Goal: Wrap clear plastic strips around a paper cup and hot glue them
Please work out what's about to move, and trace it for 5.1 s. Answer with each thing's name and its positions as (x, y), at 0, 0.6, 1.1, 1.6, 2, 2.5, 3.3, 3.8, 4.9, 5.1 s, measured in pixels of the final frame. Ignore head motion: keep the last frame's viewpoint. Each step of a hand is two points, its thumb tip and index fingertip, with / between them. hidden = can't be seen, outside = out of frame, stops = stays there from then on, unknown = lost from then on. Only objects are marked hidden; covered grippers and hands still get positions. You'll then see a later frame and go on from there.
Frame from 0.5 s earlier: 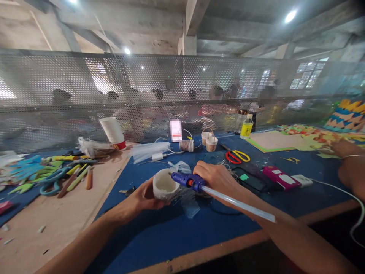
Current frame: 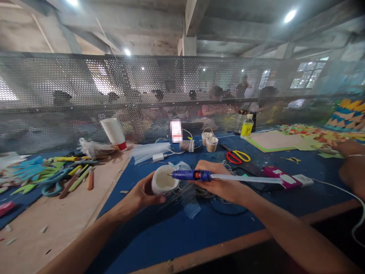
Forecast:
plastic-wrapped white paper cup: (165, 181) (165, 180) (158, 176) (158, 176) (161, 178) (160, 177) (159, 174) (162, 179) (160, 180) (159, 180)
blue hot glue gun: (191, 175) (197, 167) (195, 173) (192, 176) (188, 181) (188, 177) (190, 171) (195, 171) (191, 182) (190, 182)
left hand: (166, 200)/(169, 172) (168, 199)/(168, 172) (166, 191)/(157, 164) (166, 189)/(161, 167) (164, 187)/(160, 170) (168, 187)/(158, 168) (165, 180)/(161, 166) (170, 194)/(164, 163) (170, 195)/(163, 167) (170, 196)/(165, 167)
right hand: (193, 180)/(199, 180) (193, 172)/(202, 174) (196, 178)/(198, 177) (196, 179)/(197, 179) (197, 178)/(198, 181) (190, 182)/(195, 180) (191, 177)/(195, 175) (195, 177)/(198, 176) (194, 179)/(193, 178) (193, 181)/(193, 179)

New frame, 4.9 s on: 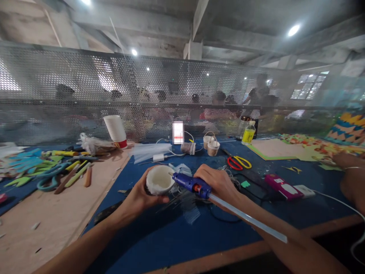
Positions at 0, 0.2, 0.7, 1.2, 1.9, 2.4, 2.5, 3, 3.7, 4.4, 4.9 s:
blue hot glue gun: (192, 185) (191, 185) (189, 185) (187, 187) (187, 187) (187, 187) (187, 187) (187, 186) (188, 182) (190, 179) (191, 177)

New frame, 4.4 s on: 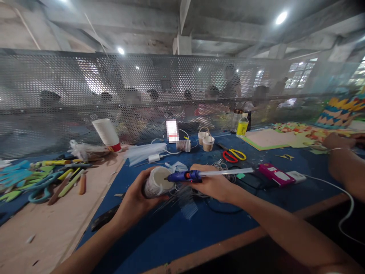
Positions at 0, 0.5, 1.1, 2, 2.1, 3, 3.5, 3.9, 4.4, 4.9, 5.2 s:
plastic-wrapped white paper cup: (159, 183) (161, 183) (160, 184) (160, 183) (160, 183) (155, 186) (154, 189) (156, 186) (156, 181) (158, 182) (160, 184)
blue hot glue gun: (185, 177) (186, 174) (187, 172) (186, 175) (186, 174) (195, 157) (192, 166) (191, 170) (185, 182) (183, 188) (182, 188)
left hand: (166, 193)/(159, 169) (167, 196)/(161, 170) (167, 195)/(161, 170) (166, 195)/(161, 170) (166, 194)/(160, 169) (162, 201)/(168, 175) (159, 207)/(167, 176) (165, 202)/(164, 172) (165, 192)/(156, 168) (162, 190)/(158, 169) (162, 190)/(159, 170)
right hand: (185, 183)/(192, 181) (185, 182)/(190, 178) (184, 180)/(191, 177) (184, 182)/(191, 178) (184, 184)/(189, 180) (189, 167)/(193, 172) (186, 179)/(187, 178) (186, 183)/(187, 181) (183, 193)/(190, 190) stops

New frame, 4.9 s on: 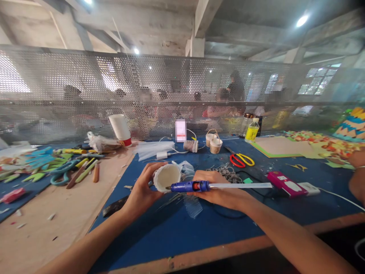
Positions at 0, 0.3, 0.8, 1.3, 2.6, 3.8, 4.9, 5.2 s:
blue hot glue gun: (190, 186) (190, 186) (193, 176) (191, 184) (191, 186) (196, 173) (200, 160) (200, 161)
left hand: (170, 186)/(168, 166) (169, 186)/(169, 167) (171, 188)/(168, 166) (173, 188)/(164, 165) (171, 188)/(169, 169) (174, 188)/(165, 165) (167, 195)/(174, 174) (169, 208)/(178, 176)
right hand: (189, 194)/(195, 191) (190, 194)/(196, 191) (190, 183)/(200, 184) (189, 194)/(197, 191) (190, 197)/(195, 194) (192, 180)/(200, 183) (204, 165)/(203, 165) (206, 164)/(203, 160)

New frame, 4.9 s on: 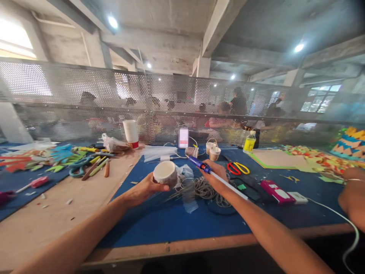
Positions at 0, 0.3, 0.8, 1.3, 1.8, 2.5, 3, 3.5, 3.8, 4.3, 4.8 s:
plastic-wrapped white paper cup: (165, 174) (168, 180) (173, 189) (174, 189) (175, 190) (176, 188) (181, 171) (181, 177) (180, 178) (181, 175) (185, 176)
blue hot glue gun: (199, 164) (199, 165) (200, 165) (198, 166) (200, 164) (204, 164) (207, 161) (203, 163) (204, 163) (203, 167) hidden
left hand: (169, 189)/(175, 173) (170, 198)/(179, 175) (171, 208)/(181, 182) (168, 203)/(181, 184) (169, 201)/(181, 183) (171, 201)/(182, 181) (178, 179)/(187, 164) (180, 191)/(188, 170) (179, 192)/(186, 173) (182, 188)/(186, 168) (186, 188)/(184, 168)
right hand: (202, 168)/(201, 168) (204, 168)/(202, 164) (207, 169)/(203, 165) (206, 170)/(202, 166) (207, 169)/(205, 166) (211, 169)/(210, 163) (209, 168)/(212, 163) (205, 169)/(207, 165) (206, 170)/(208, 165) (202, 161)/(202, 160) (190, 169)/(187, 166)

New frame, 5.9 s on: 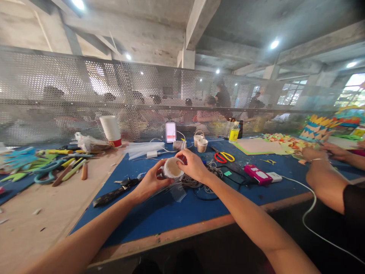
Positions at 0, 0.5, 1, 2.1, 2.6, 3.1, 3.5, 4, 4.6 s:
plastic-wrapped white paper cup: (173, 169) (167, 162) (166, 162) (165, 162) (165, 161) (165, 162) (169, 165) (173, 169) (167, 162)
left hand: (174, 180)/(173, 162) (172, 172)/(169, 156) (172, 172)/(167, 157) (170, 172)/(164, 156) (170, 170)/(163, 155) (171, 172)/(165, 155) (174, 177)/(170, 157) (176, 181)/(173, 163) (171, 172)/(168, 157)
right hand: (179, 161)/(176, 159) (175, 159)/(173, 157) (167, 170)/(168, 167) (165, 170)/(166, 168) (165, 171)/(165, 161) (166, 173)/(167, 171) (177, 156)/(174, 152) (177, 161)/(176, 160) (169, 168)/(170, 152)

